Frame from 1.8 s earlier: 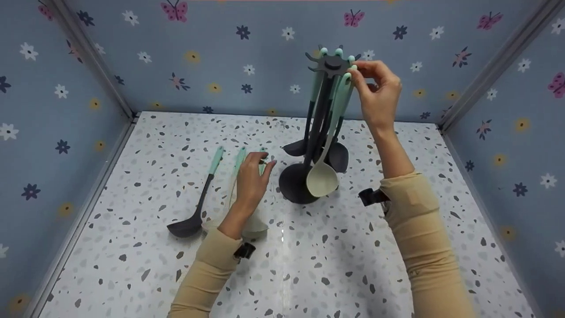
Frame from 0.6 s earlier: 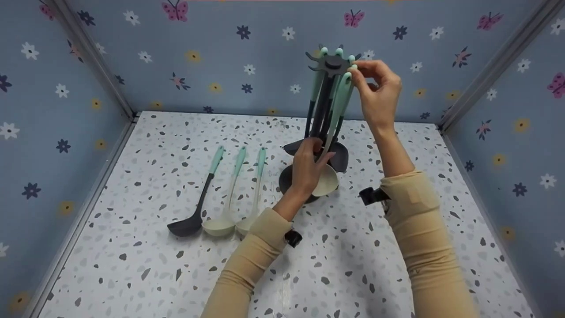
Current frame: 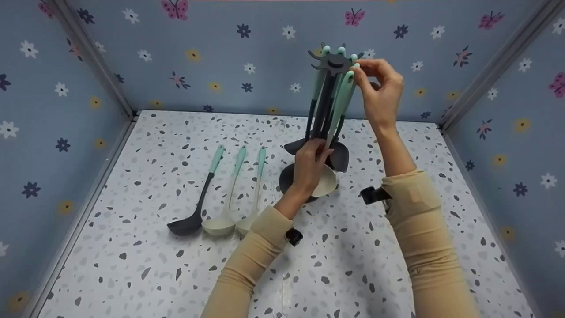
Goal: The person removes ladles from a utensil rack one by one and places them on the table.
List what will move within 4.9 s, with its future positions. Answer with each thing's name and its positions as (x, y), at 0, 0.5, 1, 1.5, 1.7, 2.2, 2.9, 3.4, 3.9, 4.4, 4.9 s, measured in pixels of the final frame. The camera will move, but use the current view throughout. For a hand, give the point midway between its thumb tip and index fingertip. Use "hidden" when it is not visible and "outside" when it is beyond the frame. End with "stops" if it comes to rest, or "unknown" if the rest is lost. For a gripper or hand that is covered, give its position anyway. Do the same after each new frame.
cream ladle with mint handle: (332, 135) (334, 137) (321, 138) (284, 139) (262, 140) (220, 144) (184, 160) (175, 173) (178, 183) stops
left hand: (323, 143) (326, 145) (313, 148) (279, 146) (259, 144) (216, 143) (178, 163) (167, 174) (167, 179) (168, 185) (168, 186)

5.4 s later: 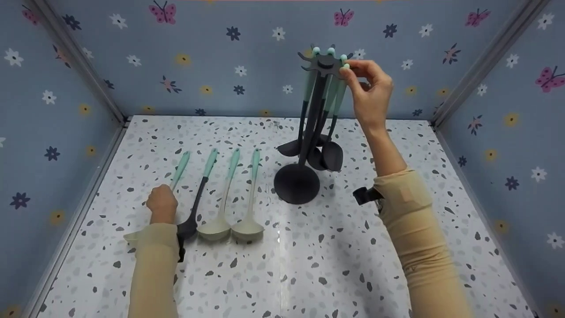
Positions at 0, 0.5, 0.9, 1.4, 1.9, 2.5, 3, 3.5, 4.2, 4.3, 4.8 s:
black ladle with mint handle: (335, 121) (335, 121) (335, 121) (335, 121) (335, 121) (335, 121) (335, 124) (328, 128) stops
left hand: (162, 193) (177, 168) (200, 145) (245, 118) (291, 77) (304, 66) (301, 61) (296, 55) (297, 55) (302, 60) (303, 61)
right hand: (336, 64) (336, 63) (341, 65) (347, 65) (344, 66) (345, 65) (341, 69) (330, 71) (347, 73) (351, 70) (343, 66)

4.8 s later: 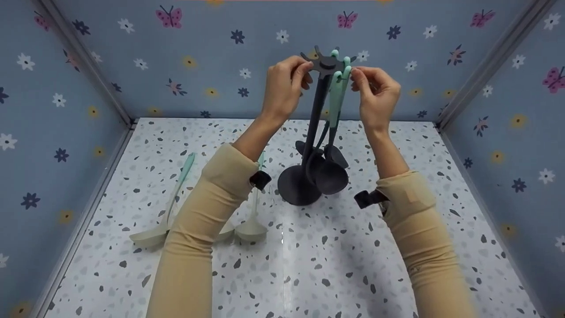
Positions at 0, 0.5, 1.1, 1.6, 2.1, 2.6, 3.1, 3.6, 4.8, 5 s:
black ladle with mint handle: (333, 132) (333, 132) (333, 132) (333, 132) (333, 132) (333, 132) (317, 138) (315, 139) (342, 153) (350, 156)
left hand: (306, 63) (296, 56) (295, 53) (303, 65) (306, 72) stops
right hand: (346, 67) (336, 69) (334, 75) (337, 85) (326, 118) (311, 143) (308, 150) (309, 150) (332, 165) (339, 168)

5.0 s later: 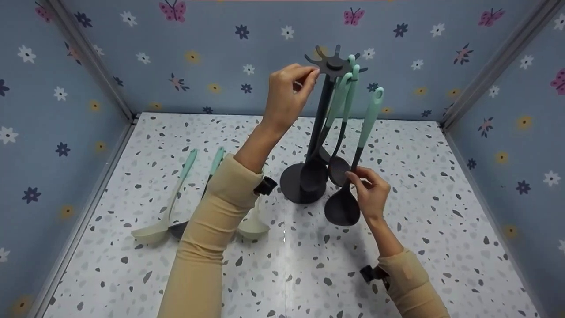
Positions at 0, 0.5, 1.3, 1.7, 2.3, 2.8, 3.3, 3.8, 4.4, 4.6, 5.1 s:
black ladle with mint handle: (358, 156) (365, 165) (352, 181) (348, 187) (347, 192) (348, 192) (348, 200) stops
right hand: (343, 167) (353, 170) (344, 182) (341, 186) (339, 192) (341, 194) (347, 178) (346, 161) (326, 152) (319, 148) (311, 139)

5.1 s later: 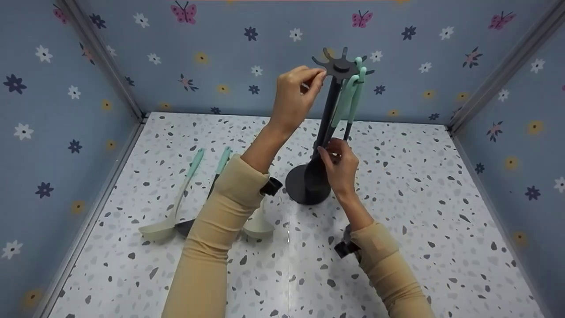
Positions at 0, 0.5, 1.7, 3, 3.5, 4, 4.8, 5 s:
black ladle with mint handle: (331, 131) (332, 132) (341, 146) (385, 163) (389, 176) (388, 187) (383, 194) (381, 195)
right hand: (317, 140) (316, 139) (324, 152) (372, 165) (379, 176) (379, 187) (376, 194) (375, 194)

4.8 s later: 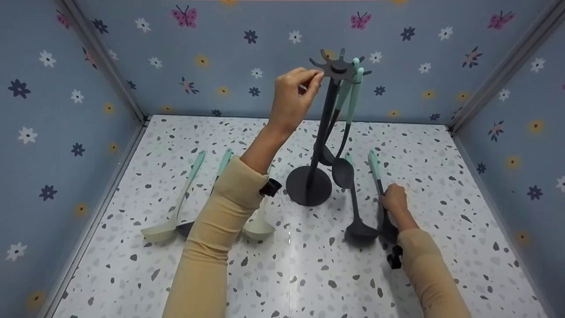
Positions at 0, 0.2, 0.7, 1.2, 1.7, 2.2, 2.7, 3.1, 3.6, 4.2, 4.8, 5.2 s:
black serving spoon with mint handle: (347, 128) (347, 128) (347, 128) (347, 128) (347, 128) (347, 128) (347, 128) (346, 128) (350, 128) (363, 130) (386, 136) (398, 148)
right hand: (377, 195) (376, 195) (373, 196) (371, 174) (358, 154) (341, 143) (334, 140) (335, 141) (338, 141) (349, 140) (374, 144) (388, 153)

